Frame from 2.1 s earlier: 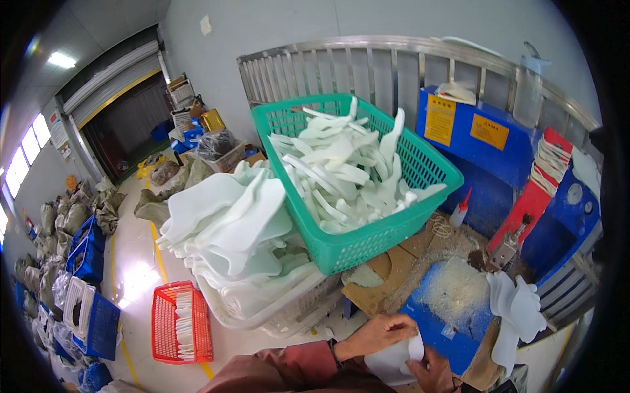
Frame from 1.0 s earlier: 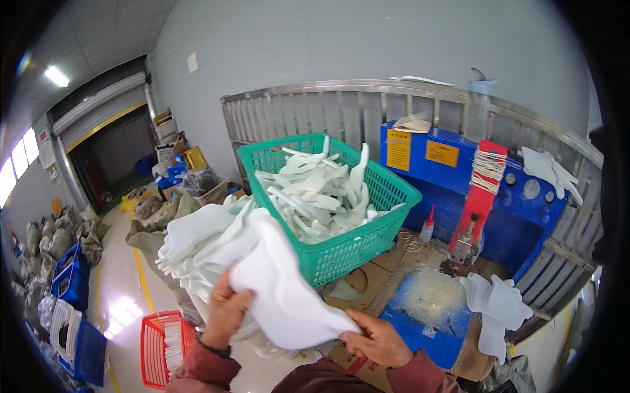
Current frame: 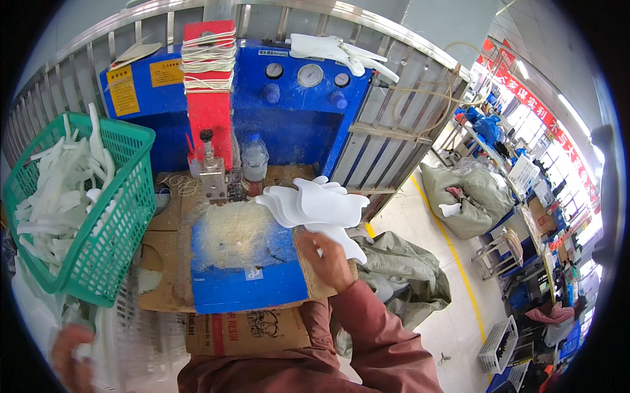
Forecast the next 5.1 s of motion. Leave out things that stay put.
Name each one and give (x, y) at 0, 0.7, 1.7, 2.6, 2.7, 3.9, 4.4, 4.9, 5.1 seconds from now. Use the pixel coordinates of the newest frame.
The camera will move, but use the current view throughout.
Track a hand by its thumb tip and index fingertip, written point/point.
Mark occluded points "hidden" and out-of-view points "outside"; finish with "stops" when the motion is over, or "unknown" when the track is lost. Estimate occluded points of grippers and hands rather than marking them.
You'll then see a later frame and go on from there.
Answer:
white winged foam panel: (330, 205) (323, 203) (222, 278) (180, 266) (181, 266) (211, 242) (228, 233) (222, 239) (230, 238)
left hand: (112, 361)/(108, 340) (226, 326)/(231, 313) (192, 284)/(188, 262) (142, 276)/(136, 251) (141, 275)/(136, 250) (174, 246)/(172, 224) (190, 233)/(189, 217) (182, 238)/(182, 220) (191, 237)/(191, 219)
right hand: (297, 251)/(299, 235) (334, 209)/(333, 203) (278, 258)/(273, 248) (219, 239)/(213, 232) (219, 238)/(212, 231) (256, 216)/(250, 208) (272, 206)/(267, 202) (264, 210)/(258, 203) (274, 211)/(268, 205)

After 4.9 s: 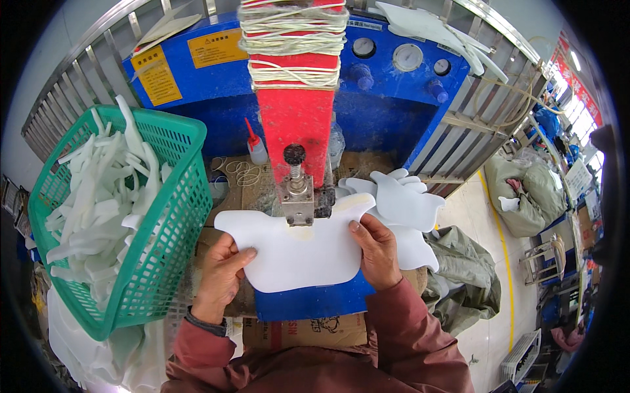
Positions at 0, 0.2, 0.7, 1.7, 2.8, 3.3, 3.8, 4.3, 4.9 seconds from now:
white winged foam panel: (300, 253) (310, 254) (326, 257) (354, 268) (337, 284) (316, 294) stops
narrow curved foam strip: hidden hidden hidden hidden hidden hidden (70, 171) (135, 253) (325, 356)
left hand: (252, 253)/(250, 229) (263, 253)/(261, 229) (278, 255)/(278, 235) (313, 267)/(313, 242) (280, 301)/(281, 276) (74, 233)/(69, 201) (65, 199)/(62, 193) unknown
right hand: (353, 225)/(345, 214) (365, 227)/(356, 217) (378, 235)/(370, 225) (404, 248)/(398, 238) (381, 269)/(375, 263) (377, 278)/(375, 272) (371, 283)/(370, 274) outside (327, 376)/(320, 342)

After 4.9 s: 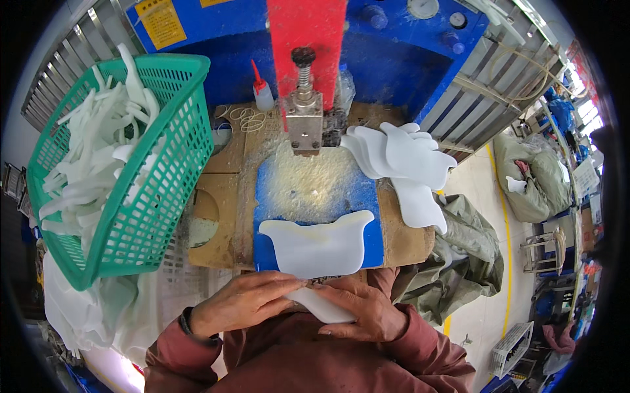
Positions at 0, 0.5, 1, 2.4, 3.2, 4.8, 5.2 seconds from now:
white winged foam panel: (318, 248) (318, 248) (318, 248) (307, 256) (318, 256) (319, 248) (314, 248)
narrow curved foam strip: (323, 305) (311, 278) (304, 254) (303, 232) (322, 233) (306, 227) (307, 227)
left hand: (289, 304)/(303, 282) (282, 278)/(289, 255) (260, 251)/(264, 238) (264, 229)/(260, 227) (293, 238)/(292, 226) (335, 241)/(336, 224) (333, 244)/(335, 225)
right hand: (324, 330)/(318, 287) (317, 301)/(310, 262) (317, 278)/(305, 245) (309, 250)/(303, 232) (348, 235)/(347, 226) (356, 218)/(356, 208) (366, 221)/(367, 217)

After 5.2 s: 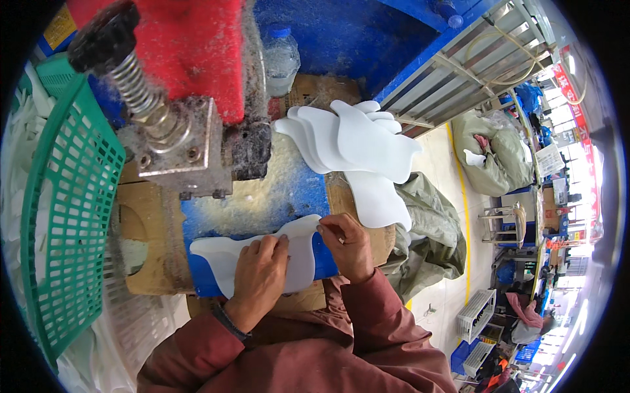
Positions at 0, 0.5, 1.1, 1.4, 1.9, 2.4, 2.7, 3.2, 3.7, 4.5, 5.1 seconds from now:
white winged foam panel: (264, 261) (260, 261) (260, 259) (266, 256) (280, 254) (254, 312) (238, 323) (204, 347) (199, 335) (204, 307) (190, 322)
narrow curved foam strip: (252, 242) (253, 241) (256, 237) (280, 230) (280, 227) (249, 304) (229, 312) (196, 342) (204, 342) hidden hidden
left hand: (285, 259)/(284, 238) (285, 258)/(284, 237) (283, 255)/(283, 237) (280, 252)/(282, 235) (274, 240)/(276, 224) (232, 316)/(229, 282) (227, 336)/(217, 315) (173, 373)/(159, 357) (154, 337)/(146, 331) (172, 336)/(175, 312) (188, 339)/(195, 315)
right hand: (321, 229)/(322, 225) (320, 221)/(321, 217) (316, 217)/(322, 214) (320, 212)/(323, 208) (304, 221)/(309, 208) (278, 316)/(254, 291) (272, 293)/(255, 272) (246, 335)/(218, 287) (251, 353)/(234, 351) (244, 347)/(227, 348) (238, 345)/(222, 349)

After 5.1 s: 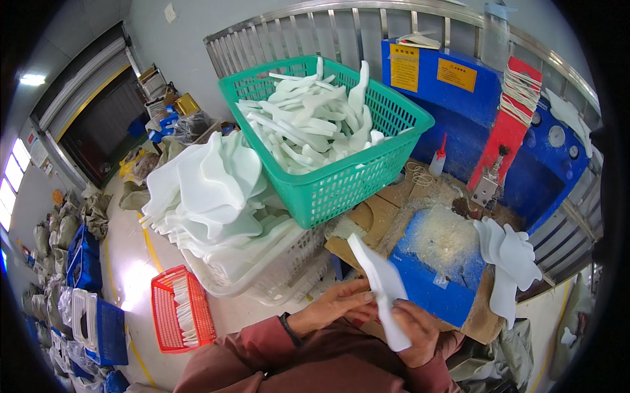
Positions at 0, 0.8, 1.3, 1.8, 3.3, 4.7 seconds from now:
white winged foam panel: (384, 287) (262, 173) hidden hidden hidden hidden
white winged foam panel: (518, 258) (518, 258) (518, 258) (512, 279) (418, 298) (415, 254)
left hand: (370, 295)/(380, 291) (208, 220)/(203, 203) unknown
right hand: (393, 323)/(392, 312) (389, 307)/(385, 292) (439, 339)/(443, 323) (515, 300)/(525, 303) (450, 306)/(451, 293) (465, 253)/(463, 238)

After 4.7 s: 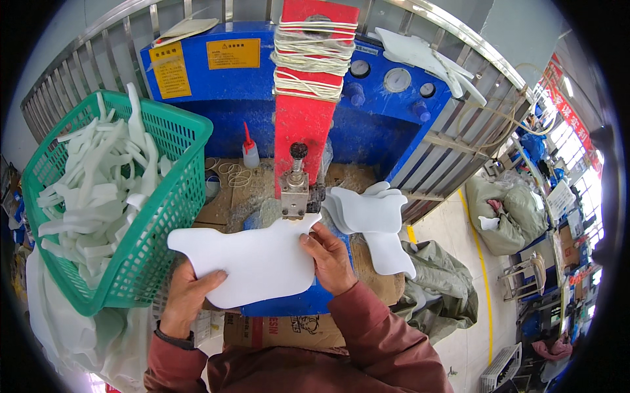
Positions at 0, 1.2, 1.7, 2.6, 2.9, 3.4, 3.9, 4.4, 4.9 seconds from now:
white winged foam panel: (251, 263) (279, 239) (285, 246) (311, 254) (319, 261) (330, 265) (337, 269) (343, 275) (304, 285)
left hand: (222, 275)/(221, 253) (248, 241)/(248, 223) (252, 247)/(251, 226) (278, 254)/(277, 228) (288, 258)/(285, 231) (300, 264)/(299, 237) (310, 267)/(311, 244) (309, 276)/(312, 261) (92, 251)/(92, 229)
right hand: (303, 238)/(296, 222) (329, 214)/(325, 206) (340, 224)/(331, 213) (364, 238)/(356, 228) (371, 243)/(364, 234) (383, 250)/(376, 241) (390, 257)/(383, 247) (386, 267)/(380, 258) (355, 280)/(357, 279)

